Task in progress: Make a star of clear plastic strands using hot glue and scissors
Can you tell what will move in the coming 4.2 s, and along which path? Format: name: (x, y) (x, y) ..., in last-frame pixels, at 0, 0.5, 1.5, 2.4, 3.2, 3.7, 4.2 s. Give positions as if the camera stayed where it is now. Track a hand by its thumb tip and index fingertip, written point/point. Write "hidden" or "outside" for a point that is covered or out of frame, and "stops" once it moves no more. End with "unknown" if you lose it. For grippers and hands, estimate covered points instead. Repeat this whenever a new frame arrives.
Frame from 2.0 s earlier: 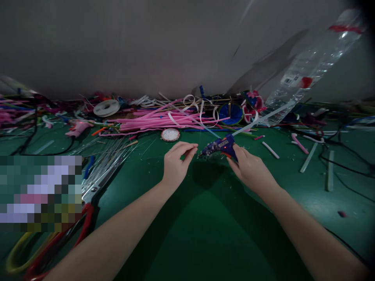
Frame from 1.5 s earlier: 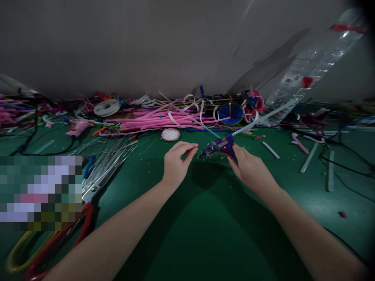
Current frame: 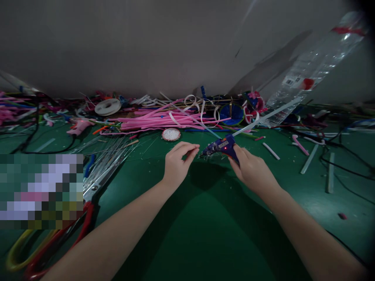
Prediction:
blue hot glue gun: (223, 146) (223, 146) (224, 146) (225, 145) (250, 140) (238, 147) (241, 148)
right hand: (231, 161)/(232, 146) (231, 161)/(231, 147) (231, 160)/(233, 147) (232, 161)/(233, 147) (248, 150)/(260, 142) (241, 151)/(250, 138) (136, 157)/(135, 161)

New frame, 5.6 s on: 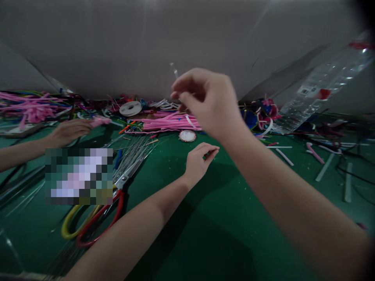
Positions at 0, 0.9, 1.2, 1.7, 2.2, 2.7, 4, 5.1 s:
single clear plastic strand: (178, 80) (243, 148) (252, 139) (227, 152) (223, 154) stops
left hand: (216, 152)/(220, 152) (219, 151)/(221, 147) (219, 152)/(217, 150) (222, 155)/(221, 154) (222, 154)/(226, 153) (224, 156)/(227, 155) (221, 154)/(224, 152) (220, 152)/(222, 150)
right hand: (185, 93)/(174, 91) (245, 147)/(244, 151) (253, 136)/(251, 142) (230, 145)/(228, 150) (226, 151)/(224, 155) (225, 152)/(222, 155) stops

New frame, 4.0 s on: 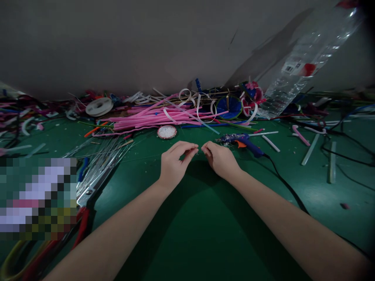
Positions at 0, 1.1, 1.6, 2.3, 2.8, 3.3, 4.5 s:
left hand: (196, 152)/(199, 148) (195, 150)/(197, 147) (194, 148)/(196, 146) (192, 148)/(194, 143) stops

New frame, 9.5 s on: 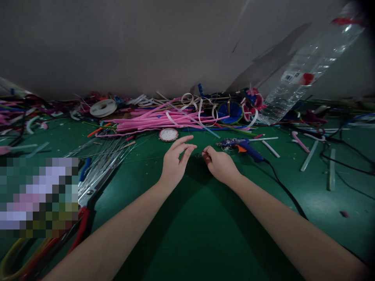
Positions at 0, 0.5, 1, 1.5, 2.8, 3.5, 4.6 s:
right hand: (206, 155)/(204, 155) (206, 157)/(204, 155) (206, 157)/(205, 155) (206, 156)/(204, 155) (204, 155)/(204, 153) (221, 146)/(225, 133) (247, 148)/(248, 146)

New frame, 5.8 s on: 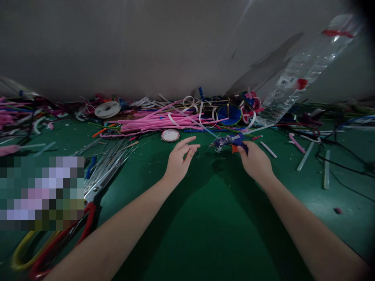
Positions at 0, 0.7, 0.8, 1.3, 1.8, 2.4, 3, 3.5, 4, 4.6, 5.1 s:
blue hot glue gun: (233, 141) (231, 141) (231, 141) (228, 143) (226, 144) stops
right hand: (240, 146)/(242, 143) (228, 152)/(240, 141) (227, 154)/(239, 141) (225, 155)/(235, 142) (225, 156)/(233, 143) stops

